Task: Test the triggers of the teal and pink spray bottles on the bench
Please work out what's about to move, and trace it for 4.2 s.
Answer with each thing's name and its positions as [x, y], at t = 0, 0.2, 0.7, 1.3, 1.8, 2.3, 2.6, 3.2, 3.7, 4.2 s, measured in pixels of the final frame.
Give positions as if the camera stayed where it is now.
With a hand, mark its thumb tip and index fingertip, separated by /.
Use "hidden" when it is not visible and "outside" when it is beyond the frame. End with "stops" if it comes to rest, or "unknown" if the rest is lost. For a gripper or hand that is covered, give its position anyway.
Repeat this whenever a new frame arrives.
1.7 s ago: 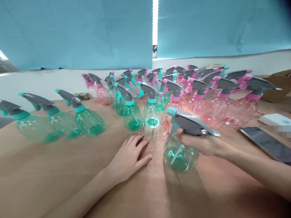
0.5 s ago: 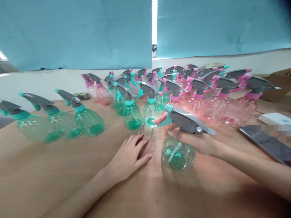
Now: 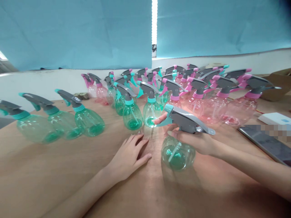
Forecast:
teal spray bottle with grey head: [180, 139] [179, 139] [180, 139] [179, 139] [181, 140] [181, 140] [180, 140] [182, 140] [171, 147] [102, 157]
right hand: [172, 134]/[157, 121] [173, 134]/[157, 123] [172, 134]/[158, 123] [174, 135]/[158, 123] [176, 137]/[186, 138] [175, 135]/[162, 130] [171, 132]/[153, 118] [167, 131]/[154, 109] [157, 135]/[150, 115] [82, 149]/[93, 128]

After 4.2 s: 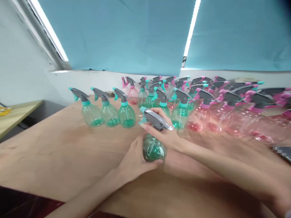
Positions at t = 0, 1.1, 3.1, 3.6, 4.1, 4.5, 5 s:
teal spray bottle with grey head: [155, 137] [145, 114] [143, 109] stops
teal spray bottle with grey head: [162, 104] [162, 104] [171, 136] [199, 146] [205, 140] [210, 138] [211, 137]
left hand: [160, 159]/[150, 131] [135, 139]/[135, 133] [174, 160]/[167, 133] [205, 178]/[197, 140] [198, 169]/[191, 138] [179, 152]/[177, 134] [178, 151]/[177, 136]
right hand: [143, 128]/[147, 116] [139, 116]/[147, 110] [168, 149]/[174, 134] [195, 142]/[193, 128] [204, 130]/[197, 120] [206, 130]/[203, 126] [207, 130]/[210, 132]

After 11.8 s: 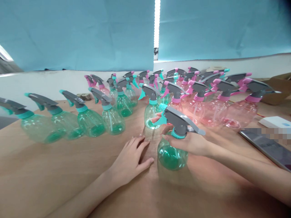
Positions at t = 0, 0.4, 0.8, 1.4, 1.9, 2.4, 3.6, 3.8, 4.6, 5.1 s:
teal spray bottle with grey head: [175, 139] [175, 139] [175, 139] [175, 139] [178, 142] [176, 145] stops
right hand: [164, 134]/[154, 123] [165, 134]/[152, 121] [165, 135]/[156, 128] [165, 135]/[158, 128] [169, 138]/[168, 136] [167, 143]/[162, 139] [164, 140]/[166, 142] [165, 139]/[164, 140] [164, 141]/[152, 134] [169, 143]/[168, 141]

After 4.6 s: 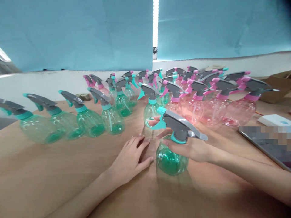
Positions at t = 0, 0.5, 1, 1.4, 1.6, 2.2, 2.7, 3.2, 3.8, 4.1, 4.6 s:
right hand: [163, 141]/[152, 133] [168, 142]/[167, 140] unknown

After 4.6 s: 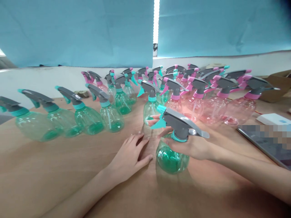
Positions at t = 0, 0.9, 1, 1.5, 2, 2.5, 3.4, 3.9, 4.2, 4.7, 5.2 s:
teal spray bottle with grey head: [176, 142] [172, 145] [170, 144] [137, 124] [132, 114] [131, 111] stops
pale teal spray bottle with grey head: [152, 105] [152, 105] [152, 105] [152, 105] [152, 105] [152, 105] [151, 107] [152, 109] [158, 121] [174, 147] [191, 148]
left hand: [151, 156]/[150, 140] [151, 155]/[149, 141] [149, 155]/[148, 142] [124, 154]/[125, 142] [125, 156]/[125, 145] [125, 156]/[126, 145] [129, 155]/[130, 142] [129, 155]/[130, 142] [138, 160]/[137, 141] [181, 172]/[170, 134] [193, 182]/[183, 133]
right hand: [163, 138]/[167, 139] [169, 160]/[173, 132] [168, 158]/[173, 137] [130, 134]/[140, 118] [123, 120]/[134, 107] [123, 118]/[134, 102] [144, 113]/[159, 97] [145, 116]/[157, 110] [152, 130]/[162, 117] [173, 165]/[172, 136] [181, 147]/[163, 124]

